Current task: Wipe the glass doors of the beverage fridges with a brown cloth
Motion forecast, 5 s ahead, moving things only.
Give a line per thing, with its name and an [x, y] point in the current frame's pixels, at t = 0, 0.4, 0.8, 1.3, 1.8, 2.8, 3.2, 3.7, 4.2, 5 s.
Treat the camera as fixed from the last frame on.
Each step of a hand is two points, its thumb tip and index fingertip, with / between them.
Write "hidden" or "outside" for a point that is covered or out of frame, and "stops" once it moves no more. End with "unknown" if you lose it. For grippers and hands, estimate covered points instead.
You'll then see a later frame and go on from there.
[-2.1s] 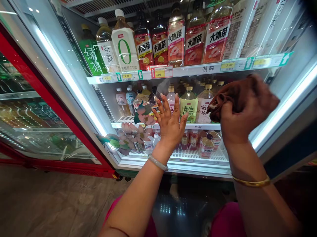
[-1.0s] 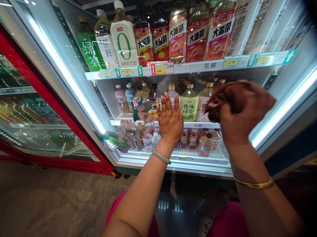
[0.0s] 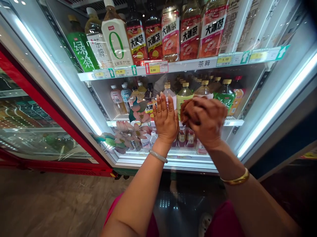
brown cloth: [192, 111] [189, 116] [213, 104] [221, 101] [215, 103] [161, 112] [158, 122] [161, 122] [170, 115] [173, 115]
left hand: [174, 111]/[170, 96] [175, 111]/[171, 96] [175, 112]/[170, 97] [177, 114]/[172, 97] [175, 115]/[172, 100] [151, 114]/[146, 98] stops
right hand: [189, 115]/[192, 108] [187, 118]/[189, 113] [207, 109]/[213, 99] [215, 106]/[224, 93] [210, 105]/[215, 95] [162, 116]/[160, 110] [157, 126]/[153, 123] [161, 127]/[157, 124] [169, 121]/[169, 115] [175, 119]/[174, 114]

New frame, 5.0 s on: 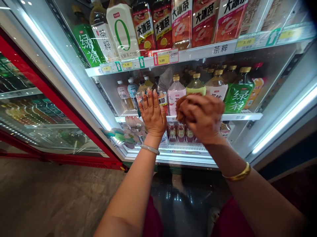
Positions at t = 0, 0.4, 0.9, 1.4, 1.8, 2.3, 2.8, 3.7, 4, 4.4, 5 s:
brown cloth: [185, 109] [174, 119] [175, 118] [176, 118] [202, 103] [248, 89] [265, 93] [243, 106] [241, 107] [289, 96] [254, 101]
left hand: [161, 107]/[154, 92] [163, 107]/[155, 92] [162, 107]/[154, 93] [163, 109]/[156, 94] [168, 112]/[165, 97] [194, 112]/[198, 94] [206, 109]/[209, 92] [221, 114]/[227, 96] [220, 115]/[226, 97] [219, 116]/[227, 98] [217, 117]/[224, 98]
right hand: [187, 112]/[186, 107] [174, 123]/[170, 119] [173, 124]/[171, 120] [176, 122]/[174, 119] [196, 106]/[200, 98] [237, 95]/[248, 81] [247, 99]/[263, 86] [243, 109]/[246, 102] [241, 112]/[245, 105] [273, 104]/[291, 91] [249, 108]/[258, 97]

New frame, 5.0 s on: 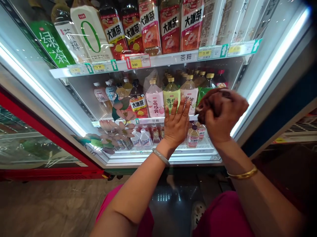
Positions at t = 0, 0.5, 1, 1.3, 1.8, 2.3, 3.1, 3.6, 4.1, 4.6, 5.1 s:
brown cloth: [212, 104] [188, 109] [166, 115] [159, 123] [163, 129] [176, 123] [188, 132] [197, 129] [202, 128] [211, 128] [219, 122]
left hand: [186, 118]/[189, 102] [173, 118]/[173, 102] [155, 125]/[153, 110] [152, 133]/[149, 119] [158, 139]/[156, 126] [166, 139]/[165, 124] [182, 136]/[180, 120] [190, 135]/[189, 120] [193, 135]/[194, 119] [198, 135]/[202, 120] [206, 130]/[211, 113]
right hand: [209, 109]/[214, 100] [186, 114]/[188, 108] [165, 121]/[164, 115] [159, 127]/[156, 123] [164, 134]/[161, 131] [177, 128]/[176, 125] [184, 135]/[183, 132] [195, 131]/[194, 129] [201, 129]/[201, 127] [209, 128]/[209, 127] [216, 123]/[215, 120]

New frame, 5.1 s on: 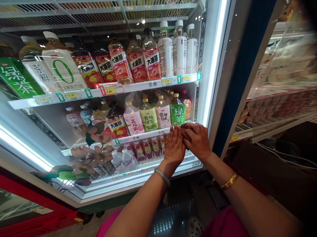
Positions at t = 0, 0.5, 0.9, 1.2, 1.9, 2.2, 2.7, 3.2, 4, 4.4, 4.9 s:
brown cloth: [187, 133] [178, 128] [176, 118] [195, 112] [189, 105] [195, 67] [202, 21] [206, 61] outside outside [155, 12]
left hand: [180, 141]/[179, 127] [171, 136]/[169, 120] [168, 128]/[165, 112] [167, 129]/[166, 111] [177, 116]/[184, 95] [183, 92]/[185, 63] [190, 44]/[191, 12] [197, 50]/[199, 24] [149, 9]/outside [147, 24]/outside [122, 23]/outside
right hand: [185, 134]/[184, 132] [179, 129]/[178, 126] [177, 121]/[176, 116] [198, 112]/[200, 105] [188, 104]/[183, 90] [196, 71]/[194, 60] [200, 15]/[199, 4] [201, 69]/[197, 48] outside outside [153, 14]/outside

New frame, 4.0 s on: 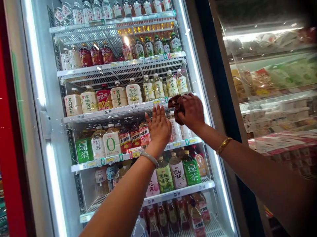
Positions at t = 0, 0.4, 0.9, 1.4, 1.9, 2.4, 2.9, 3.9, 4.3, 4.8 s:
brown cloth: [178, 107] [178, 114] [169, 122] [157, 123] [145, 123] [138, 128] [129, 131] [108, 143] [95, 139] [86, 143]
left hand: [166, 120]/[162, 106] [166, 125]/[163, 109] [153, 127]/[151, 111] [138, 125]/[134, 110] [130, 129]/[132, 115] [122, 131]/[119, 116] [115, 137]/[112, 122] [100, 144]/[97, 129] [94, 146]/[91, 131] [85, 151]/[82, 136]
right hand: [180, 111]/[180, 100] [178, 115]/[178, 107] [169, 123]/[166, 117] [155, 122]/[151, 118] [143, 126]/[141, 122] [137, 132]/[133, 129] [125, 133]/[123, 130] [107, 150]/[106, 149] [91, 144]/[90, 141] [82, 148]/[81, 146]

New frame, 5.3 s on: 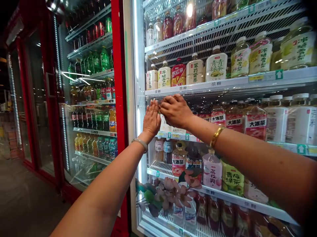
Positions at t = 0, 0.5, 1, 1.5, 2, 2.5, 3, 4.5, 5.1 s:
brown cloth: [165, 109] [156, 114] [154, 119] [176, 112] [198, 119] [218, 123] [237, 116] [279, 124] outside
left hand: [158, 115]/[158, 102] [150, 113]/[149, 102] [146, 117]/[146, 106] [169, 116]/[168, 101] [185, 116]/[185, 101] [200, 118]/[199, 101] [218, 120]/[220, 102] [246, 121]/[245, 101] [274, 127]/[281, 103]
right hand: [164, 113]/[162, 112] [154, 116]/[152, 115] [150, 124]/[147, 122] [174, 115]/[172, 113] [199, 125]/[195, 123] [218, 128]/[213, 125] [236, 121]/[229, 119] [273, 127]/[266, 124] outside/[307, 130]

